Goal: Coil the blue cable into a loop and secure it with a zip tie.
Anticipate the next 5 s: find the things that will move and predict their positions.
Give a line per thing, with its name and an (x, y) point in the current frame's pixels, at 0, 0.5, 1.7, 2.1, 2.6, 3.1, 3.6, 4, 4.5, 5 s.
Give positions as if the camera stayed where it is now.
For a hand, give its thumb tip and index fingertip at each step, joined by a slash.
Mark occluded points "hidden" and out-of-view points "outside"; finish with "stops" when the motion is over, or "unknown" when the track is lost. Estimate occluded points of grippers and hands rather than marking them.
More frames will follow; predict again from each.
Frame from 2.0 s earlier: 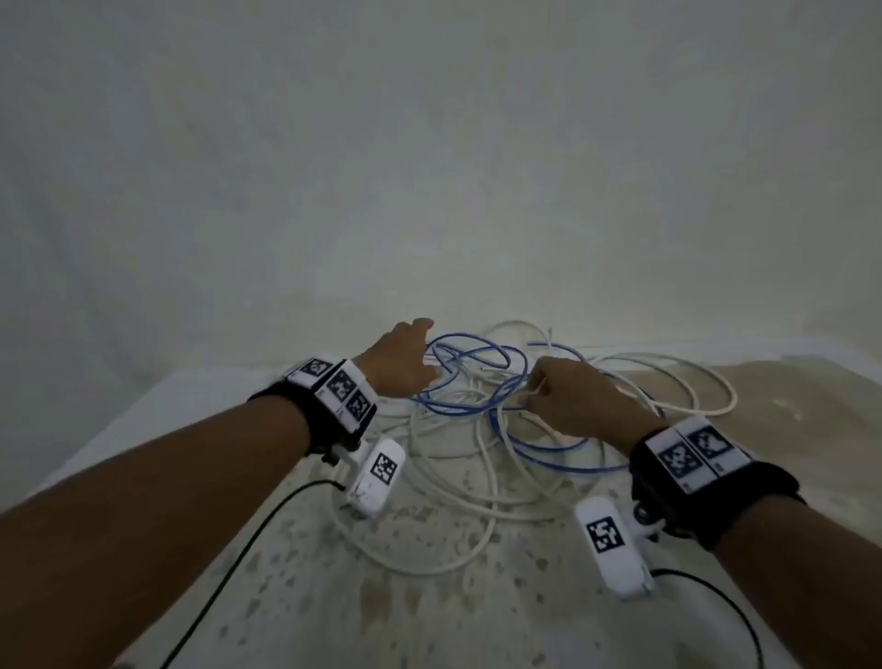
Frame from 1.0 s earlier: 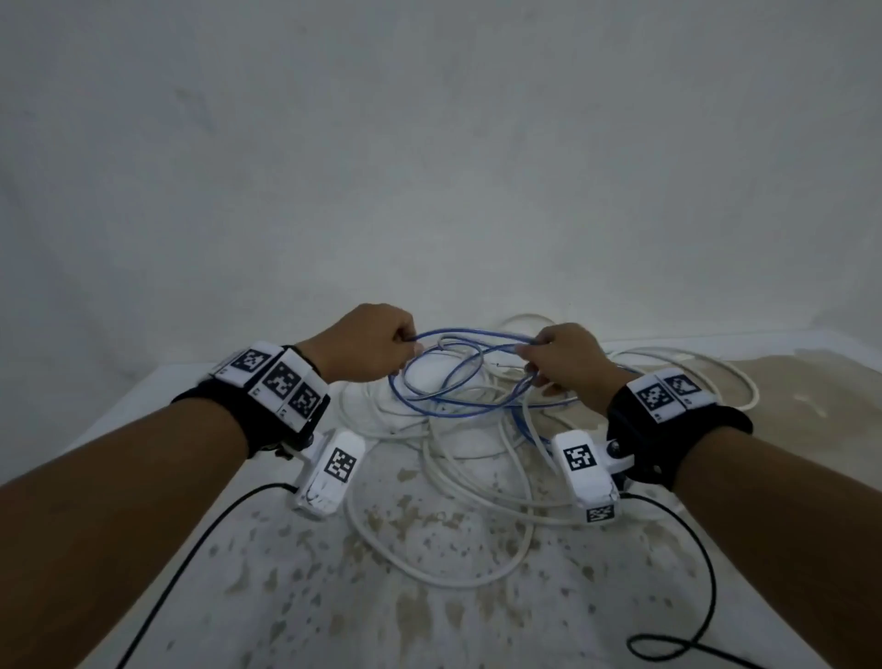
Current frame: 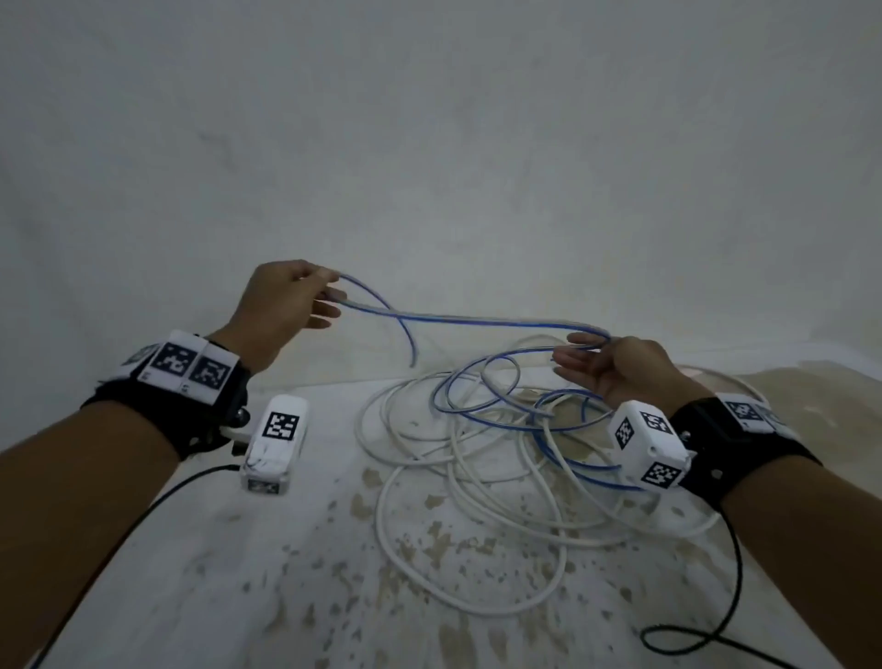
blue cable: (466, 328) (472, 404) (530, 382) (517, 376) (456, 396) (418, 398) (373, 422) (399, 398) (464, 363) (525, 365)
left hand: (321, 273)/(339, 281) (344, 350)/(349, 348) (446, 377)/(460, 377) (408, 362)/(416, 354) (350, 374)/(373, 360) (322, 357)/(346, 351) (344, 332)/(362, 342) (347, 351)/(361, 359) (420, 330)/(435, 338) (519, 305)/(537, 310)
right hand: (593, 374)/(568, 346) (602, 358)/(598, 357) (629, 325)/(593, 334) (650, 312)/(613, 323) (562, 327)/(542, 333) (494, 275)/(469, 299) (385, 308)/(368, 322) (458, 309)/(430, 320) (510, 300)/(494, 313) (561, 317)/(554, 327)

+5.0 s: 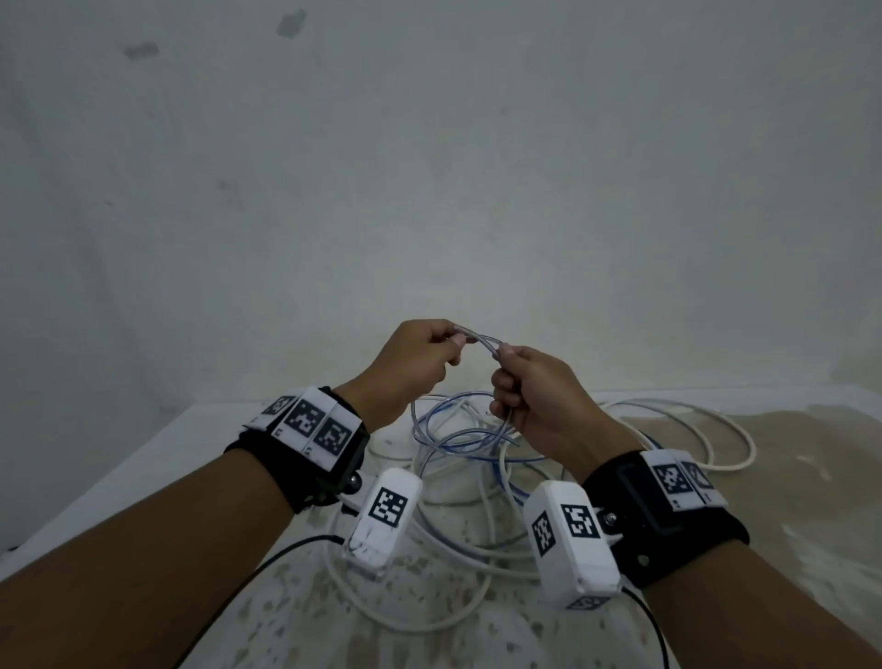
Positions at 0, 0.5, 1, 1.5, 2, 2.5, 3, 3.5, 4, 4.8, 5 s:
blue cable: (463, 393) (452, 411) (395, 417) (406, 422) (403, 428) (409, 420) (414, 434) (408, 432) (433, 400) (473, 348) (454, 348)
left hand: (458, 337)/(476, 342) (450, 333)/(454, 358) (400, 348)/(406, 361) (413, 365)/(417, 372) (401, 378)/(404, 390) (403, 364)/(411, 368) (418, 365)/(425, 383) (414, 361)/(417, 381) (374, 342)/(391, 371) (415, 378)/(425, 370) (389, 345)/(405, 346)
right hand: (501, 349)/(490, 358) (488, 354)/(470, 367) (441, 356)/(425, 371) (446, 371)/(431, 383) (467, 367)/(485, 367) (432, 356)/(416, 391) (428, 386)/(425, 405) (419, 369)/(418, 405) (462, 338)/(460, 364) (541, 309)/(526, 332) (520, 314)/(506, 338)

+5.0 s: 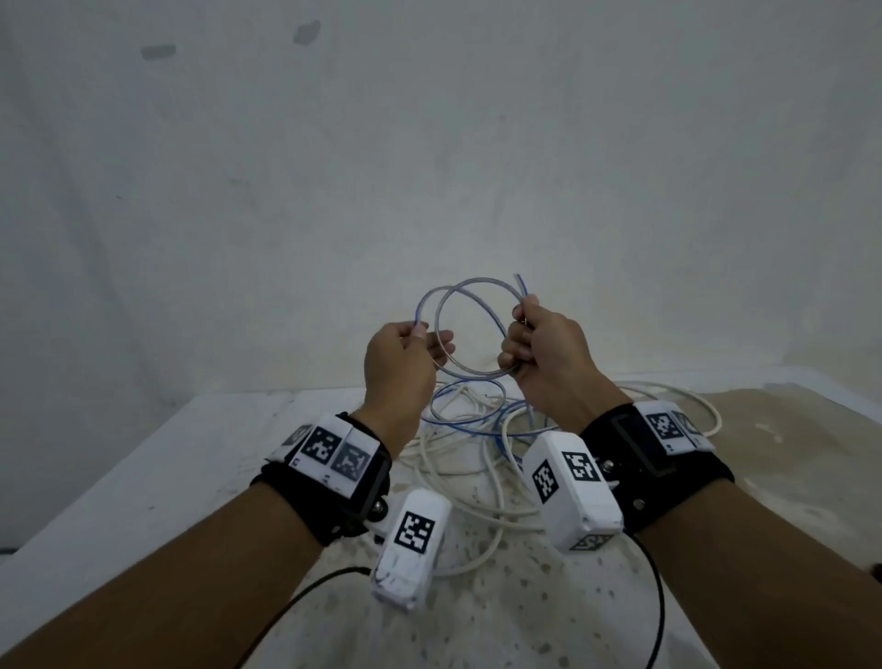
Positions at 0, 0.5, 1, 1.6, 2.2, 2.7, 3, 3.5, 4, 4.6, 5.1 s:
blue cable: (471, 328) (453, 329) (451, 336) (445, 357) (440, 362) (431, 364) (436, 355) (436, 334) (439, 351) (471, 288) (458, 293)
left hand: (414, 326)/(426, 327) (405, 312)/(417, 305) (404, 286)/(423, 302) (419, 298)/(437, 310) (429, 305)/(450, 317) (443, 294)/(430, 325) (442, 283)/(434, 312) (434, 255)/(436, 282) (453, 273)/(446, 302) (439, 274)/(429, 316) (424, 303)/(441, 317)
right hand: (528, 298)/(518, 317) (490, 306)/(488, 328) (472, 313)/(470, 338) (467, 323)/(469, 348) (475, 321)/(478, 346) (464, 316)/(449, 365) (477, 292)/(466, 318) (470, 279)/(463, 306) (462, 312)/(439, 336) (520, 244)/(512, 277) (517, 269)/(502, 293)

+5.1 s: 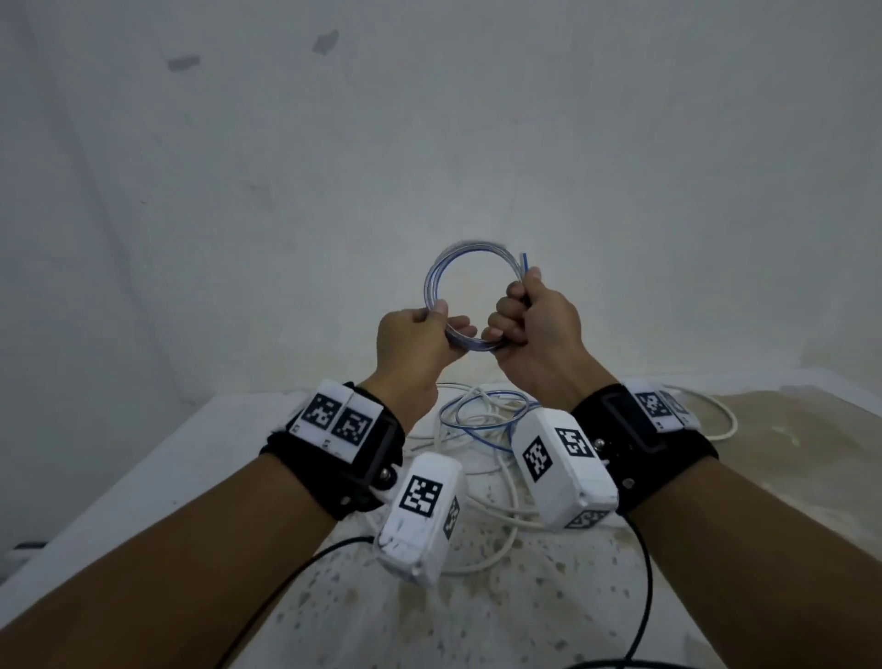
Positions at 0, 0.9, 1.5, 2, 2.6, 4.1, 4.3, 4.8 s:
blue cable: (474, 295) (447, 335) (436, 353) (442, 373) (449, 384) (448, 408) (449, 410) (459, 408)
left hand: (441, 305)/(457, 319) (412, 274)/(434, 276) (430, 299)/(444, 291) (436, 316)/(455, 316) (437, 322)/(453, 330) (458, 349)/(468, 358) (461, 355)/(470, 357) (463, 343)/(469, 358)
right hand: (531, 271)/(517, 295) (492, 302)/(492, 337) (481, 316)/(469, 345) (481, 332)/(459, 351) (475, 342)/(457, 359) (467, 374)/(478, 381) (466, 372)/(474, 381) (473, 346)/(471, 372)

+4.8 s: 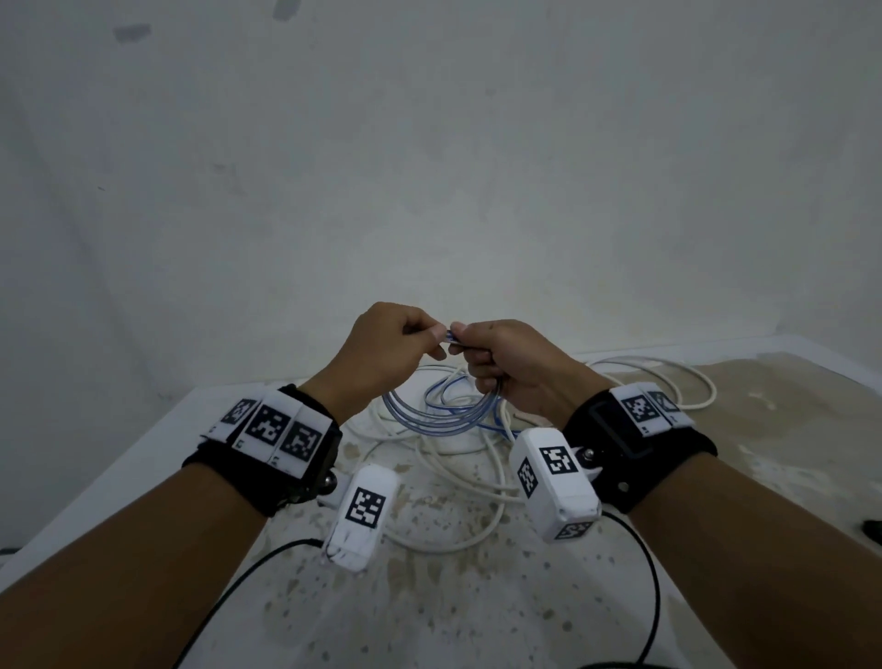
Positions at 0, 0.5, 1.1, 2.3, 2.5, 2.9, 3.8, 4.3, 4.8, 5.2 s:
blue cable: (441, 388) (525, 411) (663, 452) (644, 466) (646, 465) (620, 458) (452, 439) (463, 433) (454, 439) (439, 434)
black zip tie: hidden hidden hidden (851, 532) (849, 501) (678, 386) (455, 401) (468, 381) (462, 413) (434, 373)
left hand: (442, 321)/(449, 336) (529, 353)/(526, 367) (673, 390)/(669, 410) (662, 396)/(653, 415) (662, 396)/(658, 415) (634, 389)/(630, 409) (450, 376)/(452, 393) (455, 369)/(460, 371) (452, 370)/(463, 388) (428, 373)/(438, 382)
right hand: (453, 324)/(452, 350) (535, 352)/(535, 381) (717, 395)/(708, 424) (791, 501)/(841, 512) (782, 457)/(807, 484) (675, 366)/(675, 374) (458, 371)/(463, 377) (470, 367)/(470, 374) (465, 370)/(470, 373) (429, 411)/(429, 400)

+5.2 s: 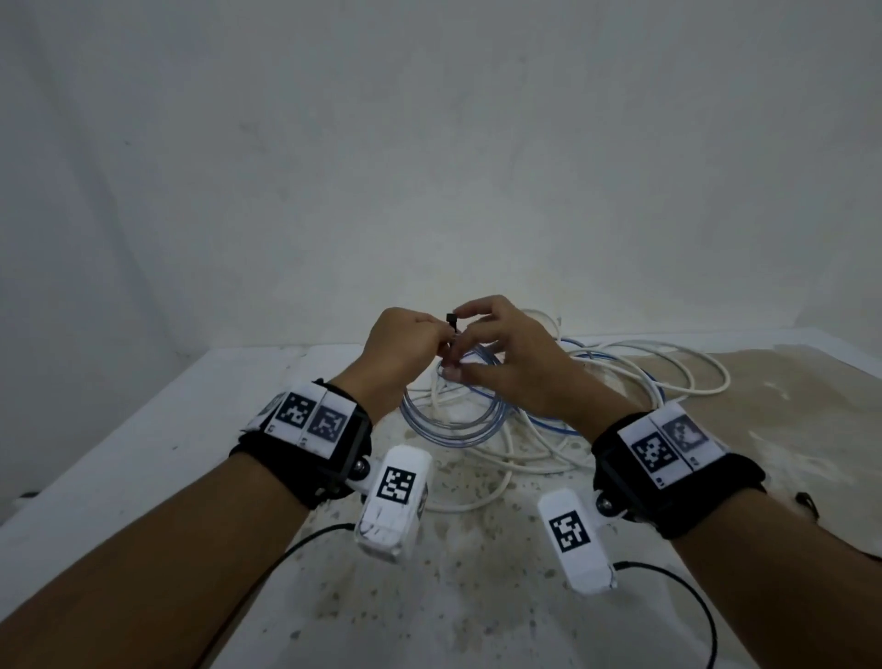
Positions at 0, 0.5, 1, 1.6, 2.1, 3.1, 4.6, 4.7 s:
blue cable: (453, 399) (474, 412) (461, 408) (454, 419) (441, 422) (462, 422) (487, 435) (485, 435)
black zip tie: (452, 338) (480, 333) (461, 355) (457, 359) (463, 362) (483, 359) (505, 355) (502, 354)
left hand: (446, 338)/(455, 348) (468, 350)/(469, 360) (454, 349)/(452, 360) (444, 362)/(446, 371) (452, 362)/(449, 377) (471, 357)/(484, 374) (497, 365)/(497, 397) (493, 363)/(495, 395)
right hand: (446, 374)/(447, 363) (484, 306)/(478, 314) (461, 336)/(457, 329) (462, 344)/(460, 337) (470, 349)/(463, 331) (477, 328)/(482, 340) (493, 347)/(505, 372) (491, 346)/(501, 369)

